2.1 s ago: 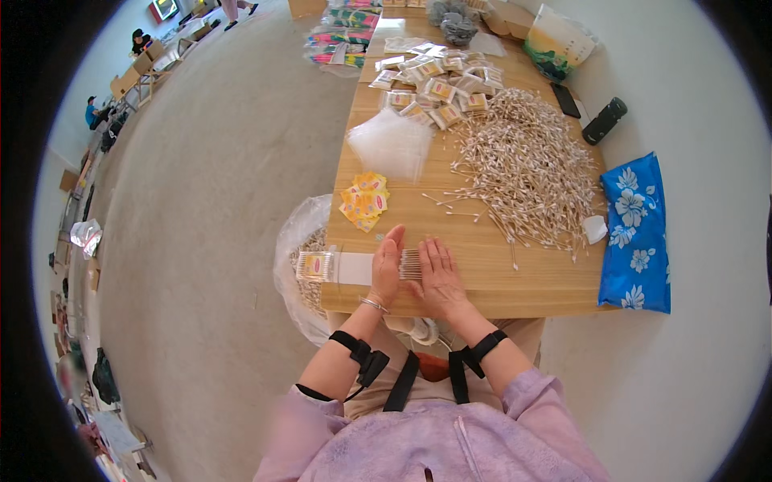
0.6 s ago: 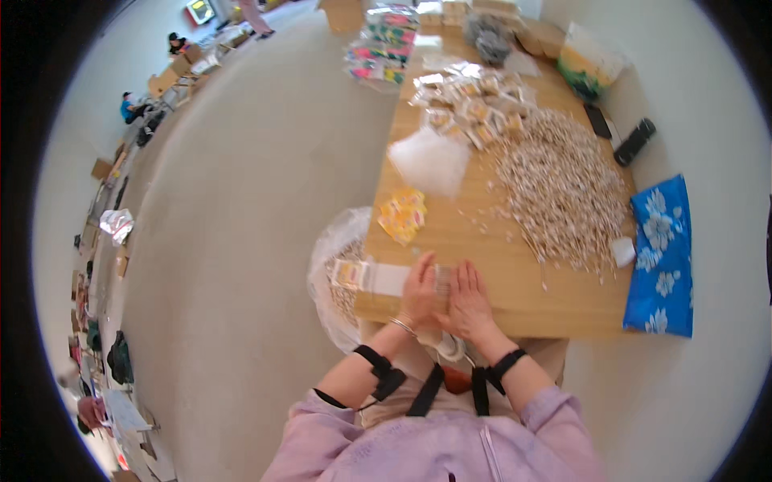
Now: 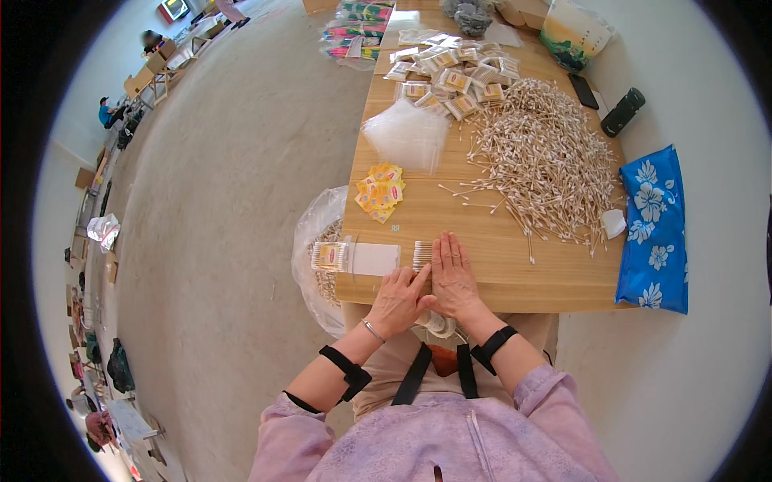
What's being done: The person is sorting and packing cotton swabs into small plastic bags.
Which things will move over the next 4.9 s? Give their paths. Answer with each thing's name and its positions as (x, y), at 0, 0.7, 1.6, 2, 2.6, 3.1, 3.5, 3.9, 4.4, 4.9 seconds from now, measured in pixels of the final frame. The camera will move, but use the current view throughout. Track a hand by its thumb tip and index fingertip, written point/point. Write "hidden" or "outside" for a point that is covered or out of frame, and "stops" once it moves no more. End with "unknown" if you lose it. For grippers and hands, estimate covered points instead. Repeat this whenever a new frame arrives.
bunch of cotton swabs: (425, 255) (424, 254) (424, 254) (426, 260) (428, 262) (428, 264) (425, 260) (402, 258) (391, 259) (392, 258)
left hand: (432, 298)/(428, 265) (435, 294)/(425, 259) (430, 280)/(424, 252) (425, 281)/(424, 250) (425, 277)/(423, 241) (423, 272)/(420, 246) (412, 247)/(411, 228) (384, 238)/(392, 224) (372, 236)/(382, 222) (377, 238)/(386, 225)
right hand: (426, 285)/(440, 240) (426, 284)/(439, 239) (425, 286)/(440, 238) (422, 291)/(439, 240) (421, 288)/(439, 240) (418, 297)/(439, 247) (415, 293)/(436, 249) (392, 285)/(413, 247) (384, 283)/(405, 244) (383, 280)/(405, 242)

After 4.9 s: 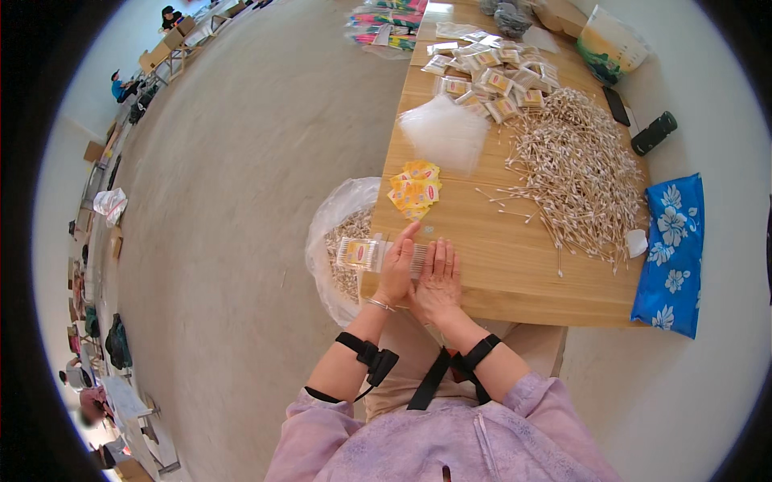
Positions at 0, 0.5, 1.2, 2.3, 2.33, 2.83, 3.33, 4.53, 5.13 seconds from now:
bunch of cotton swabs: (420, 259) (417, 260) (401, 260) (387, 257) (386, 257) (381, 256) (383, 257) hidden hidden
left hand: (408, 238)/(416, 225) (401, 238)/(412, 224) (379, 239)/(391, 224) (351, 238)/(362, 231) (351, 238)/(362, 231) (348, 238)/(361, 232) (344, 237)/(358, 227) (352, 252)/(355, 251) (366, 241)/(367, 239)

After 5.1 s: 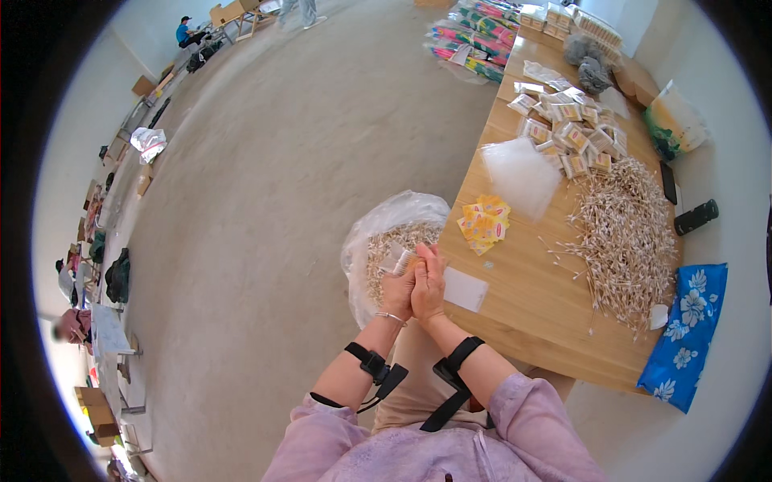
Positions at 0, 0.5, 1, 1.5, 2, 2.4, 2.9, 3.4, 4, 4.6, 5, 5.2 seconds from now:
small clear swab bag with yellow label: (407, 261) (405, 267) (406, 268) (408, 264) (406, 268) (402, 269) (409, 267) (397, 259) (377, 261) (517, 319) (511, 341) (505, 335)
left hand: (421, 259)/(421, 257) (411, 276)/(414, 277) (416, 273)/(415, 267) (410, 251)/(411, 252) (403, 261)/(407, 260) (406, 272)/(405, 259) (408, 255)/(414, 260) (402, 251)/(400, 257) (360, 243)/(359, 248) (509, 291)/(506, 295) (514, 357)/(523, 347) (512, 350)/(522, 341)
right hand: (419, 265)/(419, 248) (415, 268)/(416, 253) (417, 263)/(417, 249) (418, 261)/(423, 246) (415, 262)/(419, 247) (418, 263)/(420, 247) (415, 264)/(422, 247) (399, 266)/(405, 247) (398, 246)/(410, 234) (523, 283)/(525, 285) (509, 328)/(512, 314) (497, 336)/(496, 316)

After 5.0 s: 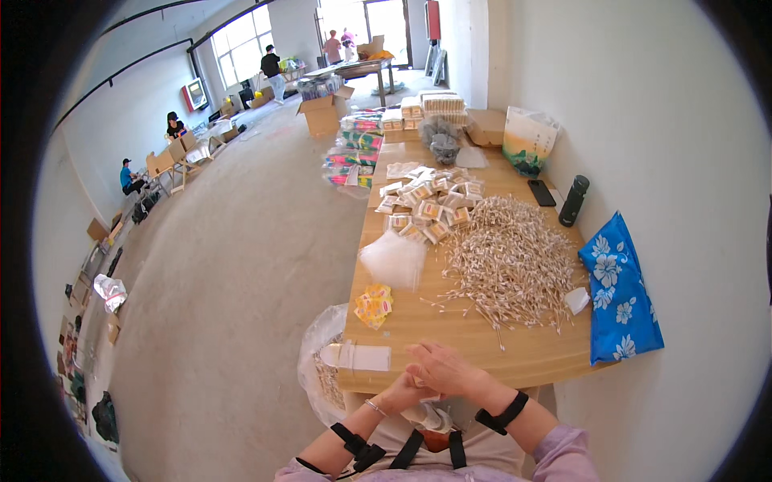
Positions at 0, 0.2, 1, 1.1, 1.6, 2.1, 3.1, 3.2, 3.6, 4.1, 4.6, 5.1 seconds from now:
small clear swab bag with yellow label: (419, 378) (413, 376) (414, 373) (417, 372) (424, 365) stops
left hand: (437, 393)/(443, 383) (433, 388)/(438, 379) (431, 383)/(433, 376) (431, 381)/(433, 373) (429, 367)/(428, 357) (423, 358)/(425, 359) (422, 361)/(421, 354) (421, 361)/(421, 358) (421, 363)/(424, 358) (427, 360)/(425, 349) (425, 363)/(422, 363) (423, 365)/(420, 358)
right hand: (410, 368)/(411, 358) (406, 378)/(404, 366) (424, 376)/(425, 367) (426, 373)/(425, 363) (435, 362)/(437, 361) (433, 358)/(436, 361) (437, 360)/(432, 351) (438, 361)/(432, 353) (443, 363)/(436, 355) (436, 358)/(436, 348) (436, 363)/(438, 362) (437, 361)/(437, 353)

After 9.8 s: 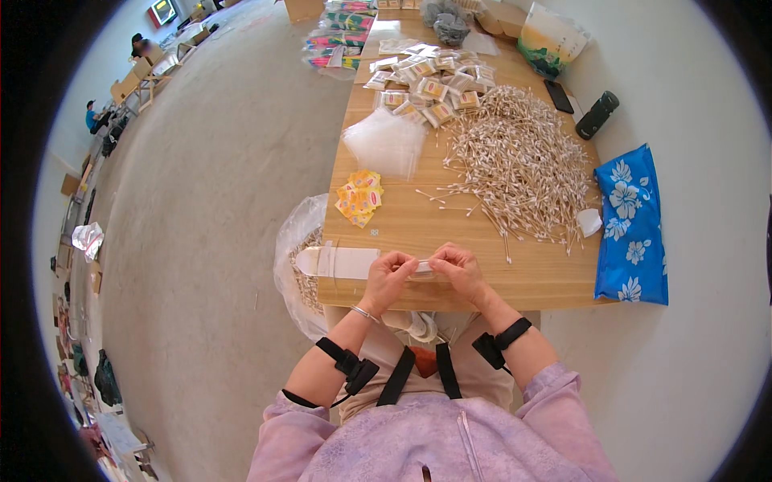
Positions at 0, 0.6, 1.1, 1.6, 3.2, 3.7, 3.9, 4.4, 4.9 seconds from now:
small clear swab bag with yellow label: (423, 268) (426, 264) (423, 263) (424, 274) (417, 278) (416, 281) (419, 281) (419, 271) (419, 271)
left hand: (415, 261)/(416, 264) (420, 261)/(417, 262) (429, 263)/(427, 255) (433, 267)/(430, 263) (425, 274)/(420, 270) (427, 279)/(423, 273) (428, 280)/(426, 275) (428, 275)/(423, 252) (427, 270)/(420, 246)
right hand: (432, 263)/(433, 267) (455, 240)/(454, 238) (437, 259)/(441, 260) (445, 256)/(442, 263) (438, 260)/(440, 269) (430, 269)/(432, 277) (431, 268)/(432, 277) (434, 268)/(434, 267) (439, 274)/(433, 267)

